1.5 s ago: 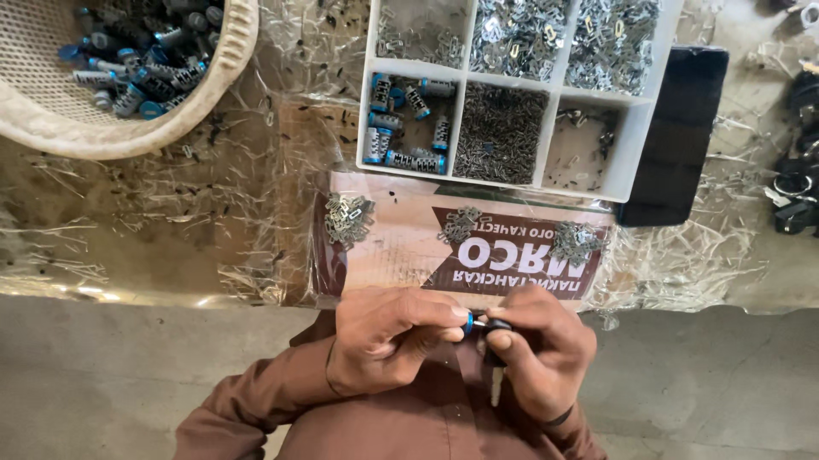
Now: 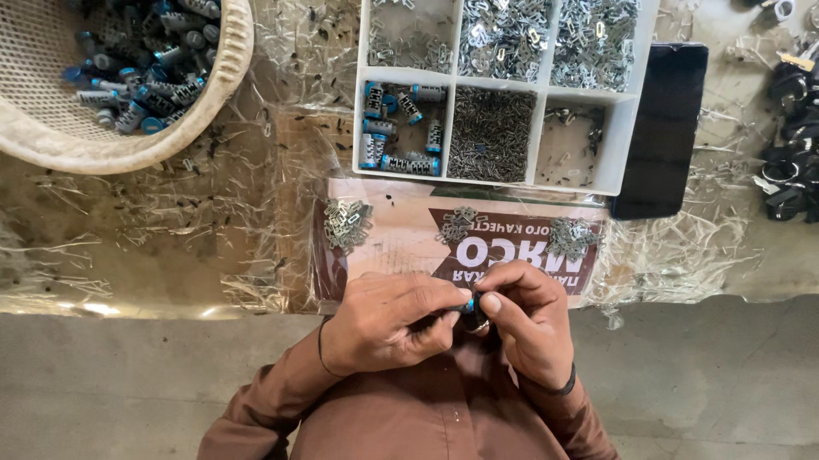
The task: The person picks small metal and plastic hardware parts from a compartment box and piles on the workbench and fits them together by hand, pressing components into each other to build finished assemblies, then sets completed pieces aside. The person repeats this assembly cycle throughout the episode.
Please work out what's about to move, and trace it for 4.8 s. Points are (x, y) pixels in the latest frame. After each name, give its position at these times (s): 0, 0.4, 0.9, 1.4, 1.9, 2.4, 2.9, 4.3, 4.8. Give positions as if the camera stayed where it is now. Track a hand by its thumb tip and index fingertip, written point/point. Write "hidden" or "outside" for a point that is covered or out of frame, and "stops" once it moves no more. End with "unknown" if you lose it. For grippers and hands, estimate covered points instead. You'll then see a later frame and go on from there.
grey lock cylinder with blue cap: (465, 304) (470, 295) (439, 306) hidden hidden hidden hidden hidden hidden
black-headed keys on a ring: (480, 319) (492, 294) (472, 312) hidden hidden hidden hidden hidden hidden
grey lock cylinder with blue cap: (409, 106) (409, 106) (409, 106) (409, 106) (409, 106) hidden hidden (542, 253) (471, 130)
pair of black-headed keys on a ring: hidden hidden hidden hidden hidden hidden (728, 265) (714, 232) (714, 232)
left hand: (449, 310)/(460, 295) (440, 302)/(471, 274) (423, 312)/(414, 291) (387, 279)/(386, 257) (431, 293)/(429, 272) (456, 260)/(458, 237) (403, 110)/(427, 79) (531, 289)/(556, 257) (483, 148)/(474, 79)
right hand: (488, 300)/(486, 286) (491, 305)/(494, 285) (481, 318)/(483, 305) (647, 298)/(666, 269) outside/(652, 430) outside (750, 237)/(737, 220) (528, 262)/(530, 228) (506, 125)/(512, 104)

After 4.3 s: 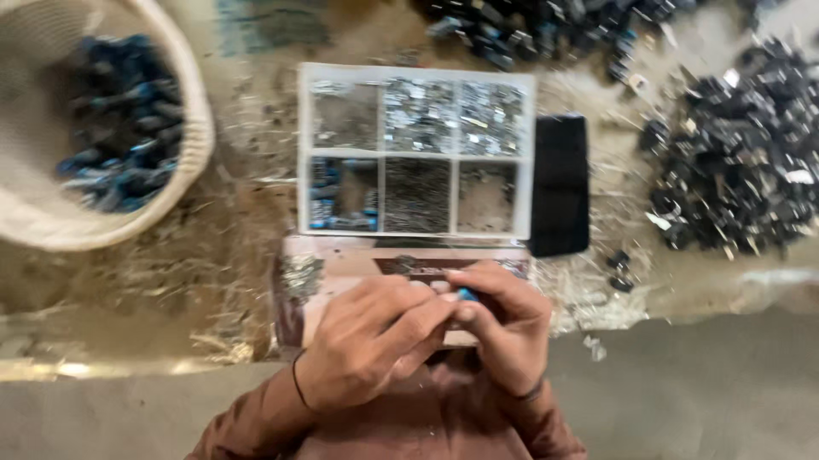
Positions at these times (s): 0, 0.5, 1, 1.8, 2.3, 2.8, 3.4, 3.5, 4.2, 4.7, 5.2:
grey lock cylinder with blue cap: (463, 295) (385, 191) (382, 181) (366, 184) (366, 180) (345, 179) (342, 181) (341, 181) (337, 184) stops
left hand: (441, 328)/(450, 300) (397, 214)/(382, 163) (404, 216)/(387, 172) (399, 225)/(381, 179) (397, 218)/(381, 172) (391, 211)/(373, 169) (385, 226)/(378, 178) (381, 216)/(378, 171) (389, 224)/(365, 172) (388, 218)/(363, 171) (379, 214)/(356, 173)
right hand: (451, 304)/(452, 274) (426, 190)/(427, 175) (445, 202)/(446, 198) (431, 207)/(430, 207) (445, 214)/(445, 198) (442, 218)/(450, 195) (435, 213)/(453, 177) (436, 210)/(453, 175) (429, 204)/(441, 190) (427, 205)/(437, 186) (420, 209)/(437, 184)

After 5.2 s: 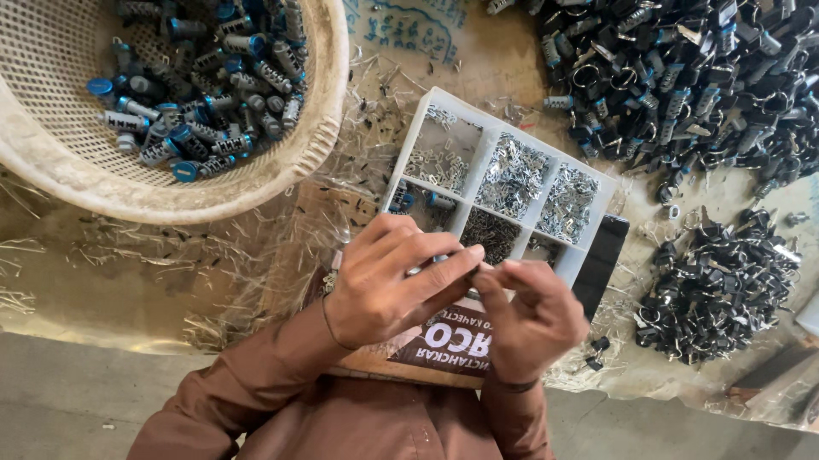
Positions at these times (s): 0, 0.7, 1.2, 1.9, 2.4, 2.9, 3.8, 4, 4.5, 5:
right hand: (484, 275)/(512, 261) (493, 282)/(516, 268) (491, 249)/(513, 235) (502, 260)/(509, 262) (493, 275)/(488, 280) (485, 270)/(491, 269) (489, 283)/(489, 278) (481, 287)/(490, 274) (500, 247)/(509, 239) (489, 271)/(488, 265)

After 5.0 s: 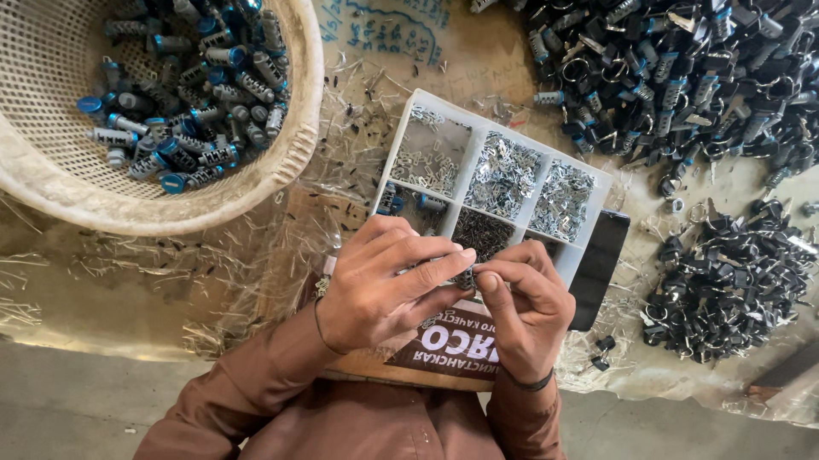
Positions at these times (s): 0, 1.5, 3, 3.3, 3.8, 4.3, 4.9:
grey lock cylinder with blue cap: (466, 276) (389, 388) (462, 428) (458, 429) (459, 429) (456, 420) (453, 407)
left hand: (458, 295)/(466, 256) (396, 409)/(387, 359) (452, 442)/(469, 408) (446, 444)/(464, 410) (444, 439)/(468, 416) (442, 428)/(470, 408) (445, 418)/(458, 392)
right hand: (480, 272)/(480, 266) (468, 376)/(486, 378) (474, 427)/(491, 431) (465, 417)/(480, 424) (470, 410)/(480, 421) (453, 410)/(465, 403) (436, 387)/(493, 363)

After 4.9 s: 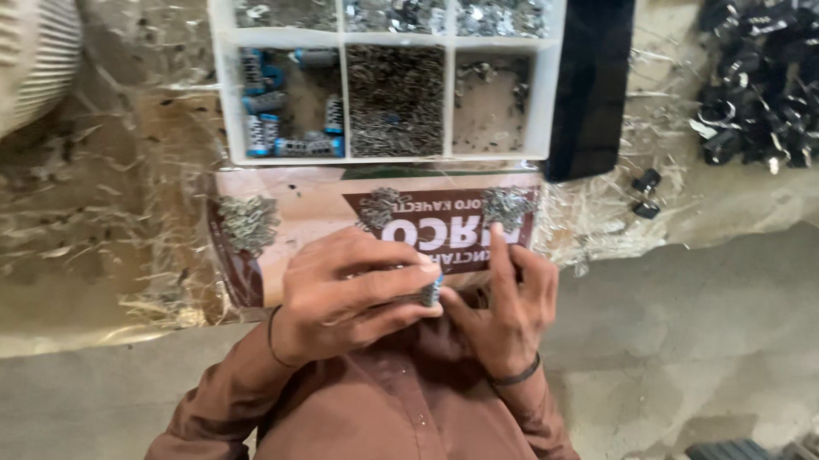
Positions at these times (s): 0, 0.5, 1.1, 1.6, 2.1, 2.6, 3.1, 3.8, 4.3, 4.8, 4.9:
grey lock cylinder with blue cap: (431, 290) (446, 295) (442, 298) (442, 317) (442, 305) (434, 297) (362, 275) (382, 279) (383, 283) (377, 273) (378, 274)
left hand: (430, 307)/(427, 270) (445, 315)/(444, 276) (440, 315)/(439, 278) (430, 334)/(439, 292) (435, 324)/(440, 281) (428, 313)/(435, 277) (369, 297)/(352, 251) (384, 300)/(365, 255) (386, 299)/(371, 257) (384, 294)/(365, 249) (379, 291)/(363, 249)
right hand: (442, 283)/(496, 233) (444, 296)/(454, 289) (450, 306)/(454, 296) (454, 337)/(463, 327) (489, 320)/(494, 310) (454, 294)/(463, 282) (388, 275)/(415, 210) (388, 296)/(431, 222) (392, 295)/(396, 268) (378, 294)/(419, 214) (386, 297)/(415, 222)

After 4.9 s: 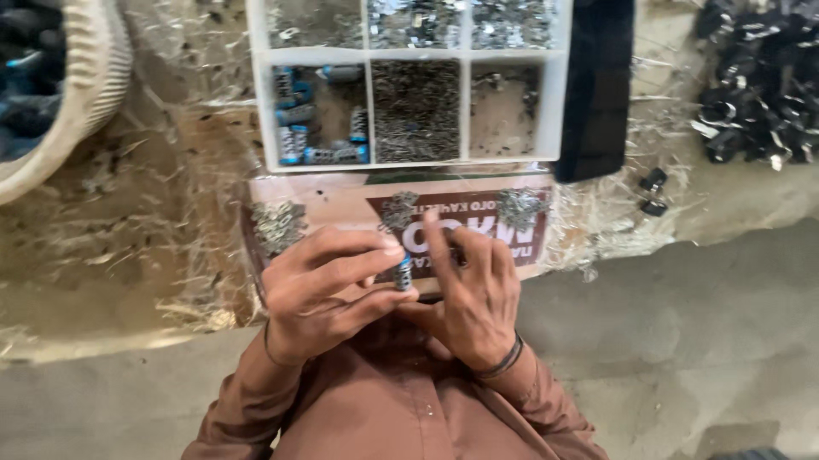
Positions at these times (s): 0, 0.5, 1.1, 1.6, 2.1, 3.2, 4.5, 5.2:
grey lock cylinder with blue cap: (403, 272) (435, 301) (441, 292) (447, 299) (438, 290) (442, 300) (466, 312) (463, 301)
left hand: (404, 289)/(389, 249) (430, 318)/(426, 278) (436, 310)/(436, 269) (436, 317)/(447, 282) (439, 312)/(438, 270) (443, 319)/(440, 280) (462, 333)/(465, 291) (457, 314)/(466, 281)
right hand: (406, 298)/(433, 224) (447, 322)/(450, 314) (466, 295)/(482, 296) (459, 308)/(472, 288) (447, 295)/(486, 244) (460, 299)/(460, 287) (478, 317)/(487, 310) (475, 310)/(484, 293)

